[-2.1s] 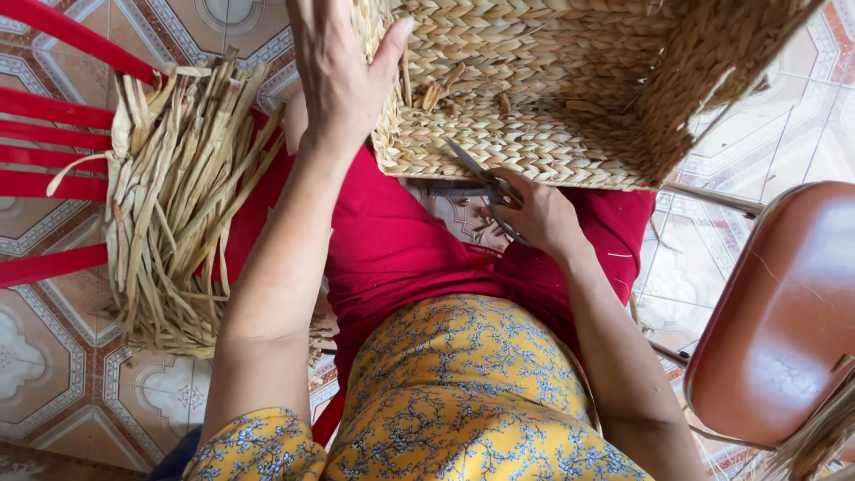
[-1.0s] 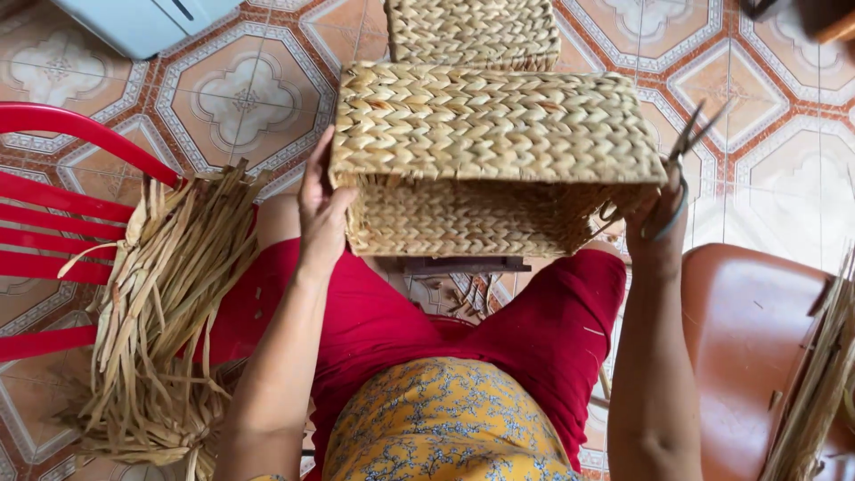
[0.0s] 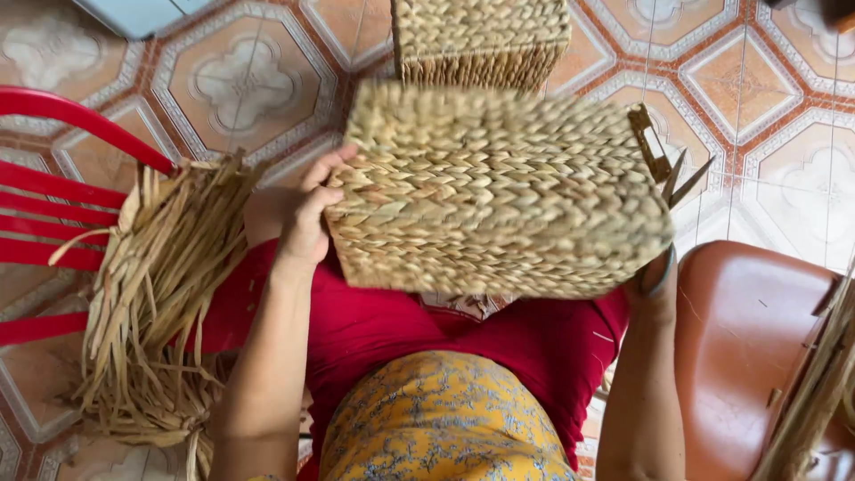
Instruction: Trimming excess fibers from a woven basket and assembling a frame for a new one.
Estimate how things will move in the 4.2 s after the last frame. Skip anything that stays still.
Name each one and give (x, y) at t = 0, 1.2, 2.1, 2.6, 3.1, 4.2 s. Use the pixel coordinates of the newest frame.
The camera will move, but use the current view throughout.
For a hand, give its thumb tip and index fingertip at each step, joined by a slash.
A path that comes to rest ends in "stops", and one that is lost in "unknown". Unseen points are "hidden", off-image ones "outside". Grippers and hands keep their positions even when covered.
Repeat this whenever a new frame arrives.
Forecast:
large rectangular woven basket: (494, 190) (481, 190) (505, 169) (511, 167) (498, 165) (508, 170)
metal scissors: (667, 214) (624, 213) (692, 210) (650, 205) (663, 219) (516, 256)
left hand: (335, 190)/(353, 150) (370, 181)/(360, 168) (295, 144)/(340, 126) (372, 177)/(379, 165) (364, 175)/(361, 151) (362, 186)/(359, 163)
right hand: (654, 220)/(631, 198) (618, 217)/(611, 206) (688, 213)/(670, 201) (636, 211)/(640, 204) (644, 220)/(657, 208) (507, 278)/(522, 247)

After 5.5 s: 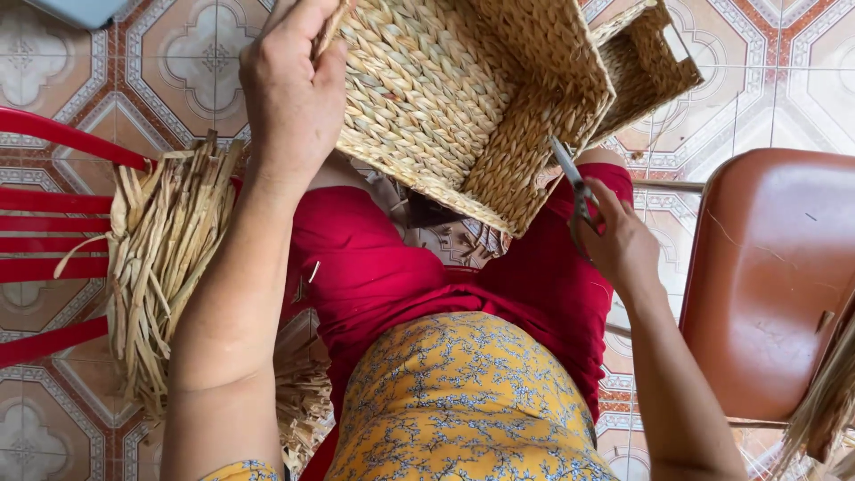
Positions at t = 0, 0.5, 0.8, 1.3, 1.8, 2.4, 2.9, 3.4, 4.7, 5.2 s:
large rectangular woven basket: (461, 100) (461, 72) (449, 67) (432, 70) (482, 57) (515, 93) (538, 91) (532, 92) (538, 97) (514, 103)
metal scissors: (577, 187) (551, 130) (542, 148) (607, 140) (692, 79) (656, 6) (439, 197) (438, 193) (424, 191) (448, 204)
left hand: (338, 36)/outside outside outside (285, 19)/outside (293, 59)/(275, 35) (400, 178)/(408, 178) (403, 174)/(406, 169) (402, 175)/(403, 163) (403, 173)/(406, 170) (399, 176)/(399, 174)
right hand: (576, 221)/(591, 181) (567, 165)/(561, 131) (555, 177)/(556, 143) (581, 158)/(608, 142) (661, 105)/(693, 81) (670, 12)/outside (441, 218)/(449, 180) (439, 212)/(446, 181) (431, 216)/(436, 179) (450, 218)/(460, 183)

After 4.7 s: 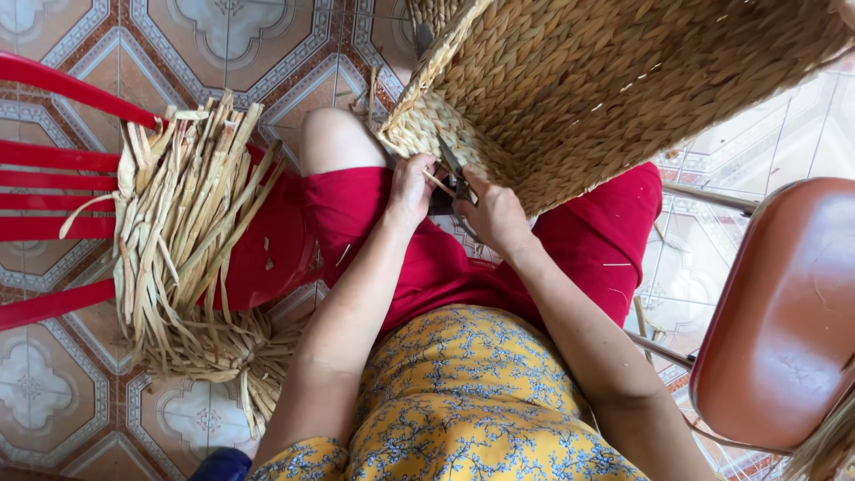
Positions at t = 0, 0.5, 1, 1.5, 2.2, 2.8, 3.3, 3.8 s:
large rectangular woven basket: (581, 87) (554, 92) (524, 48) outside (578, 71) (548, 35) (555, 33) (637, 43)
metal scissors: (457, 176) (481, 192) (492, 190) (486, 180) (806, 293) (803, 306) (833, 305) (833, 305)
left hand: (432, 155)/(434, 153) (427, 158)/(427, 157) (424, 144)/(379, 119) (462, 188)/(455, 193) (506, 224)/(505, 202) (518, 216)/(512, 169) (391, 107)/(364, 80) (414, 74)/(421, 40)
right hand: (461, 203)/(469, 165) (480, 206)/(493, 171) (487, 220)/(506, 183) (485, 215)/(496, 182) (751, 316)/(807, 295) (776, 316)/(837, 309) (622, 91)/(658, 73) (668, 154)/(667, 149)

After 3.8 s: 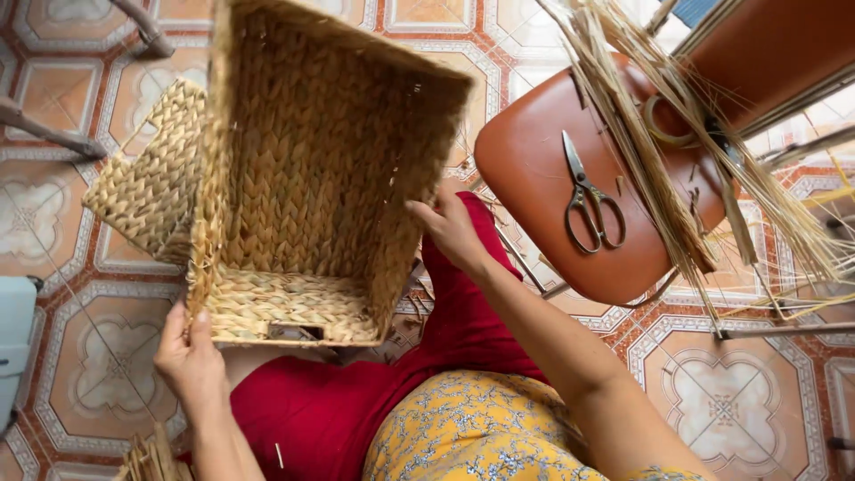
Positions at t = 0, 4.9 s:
large rectangular woven basket: (321, 180) (348, 167)
left hand: (204, 313)/(192, 292) (290, 151)/(295, 154)

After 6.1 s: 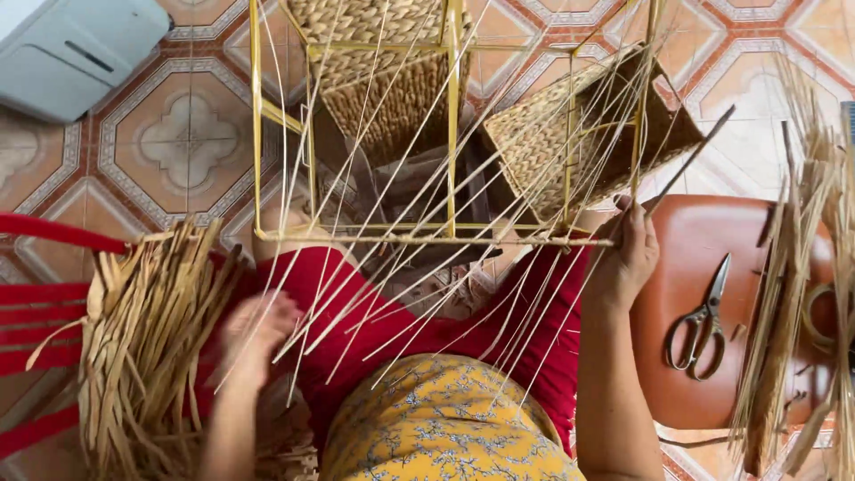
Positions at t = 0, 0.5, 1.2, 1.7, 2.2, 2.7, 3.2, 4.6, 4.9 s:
large rectangular woven basket: (588, 136) (588, 136) (589, 146) (629, 102) (621, 84) stops
yellow wire basket frame with strings: (448, 134) (438, 140) (298, 118) (293, 133) (305, 135) (265, 97) (303, 119) (433, 151) (435, 156)
left hand: (272, 305)/(285, 302) (256, 203)/(293, 183) (163, 267)/(198, 265) (155, 295)/(185, 282) (196, 292)/(186, 241) (176, 322)/(144, 255) (212, 303)/(200, 244) (312, 264)/(320, 241) (316, 283)/(321, 257)
right hand: (637, 209)/(623, 199) (610, 228)/(603, 214) (539, 218)/(511, 225) (578, 176)/(572, 171) (548, 131)/(534, 140) (487, 29)/(480, 31) (505, 46)/(492, 44) (590, 166)/(582, 157) (586, 176)/(575, 167)

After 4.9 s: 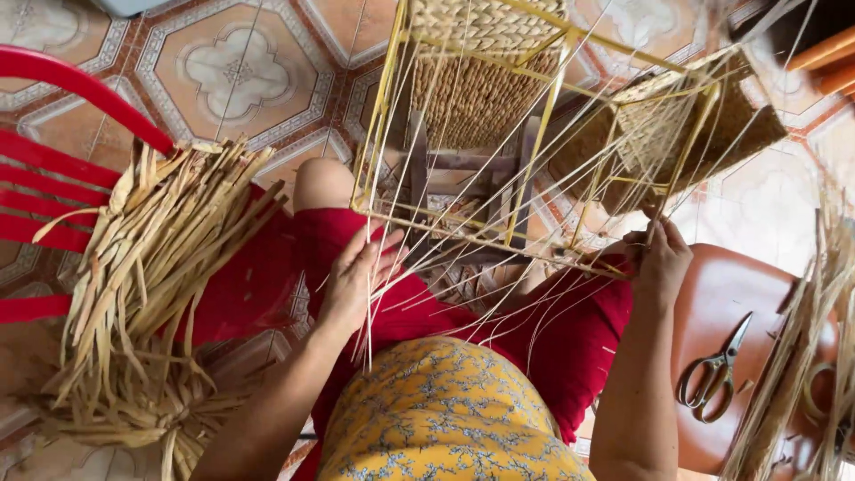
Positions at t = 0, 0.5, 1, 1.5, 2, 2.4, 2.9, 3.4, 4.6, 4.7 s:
yellow wire basket frame with strings: (528, 154) (527, 147) (529, 157) (516, 168) (534, 177) (532, 181) (483, 165) (494, 157) (477, 132) (477, 132)
dried fiber strip: hidden hidden hidden hidden hidden hidden hidden hidden (828, 356) (820, 330)
left hand: (373, 244)/(380, 220) (370, 245)/(378, 222) (412, 282)/(433, 264) (426, 297)/(417, 262) (461, 306)/(479, 305) (421, 336)/(411, 319) (423, 279)/(435, 265) (491, 334)/(510, 328) unknown
right hand: (660, 218)/(649, 207) (666, 215)/(654, 203) (689, 266)/(666, 248) (608, 323)/(584, 326) (489, 298)/(467, 270) (491, 292)/(482, 305) (523, 304)/(502, 282) (673, 344)/(670, 331) (801, 387)/(806, 395) (783, 375)/(787, 384)

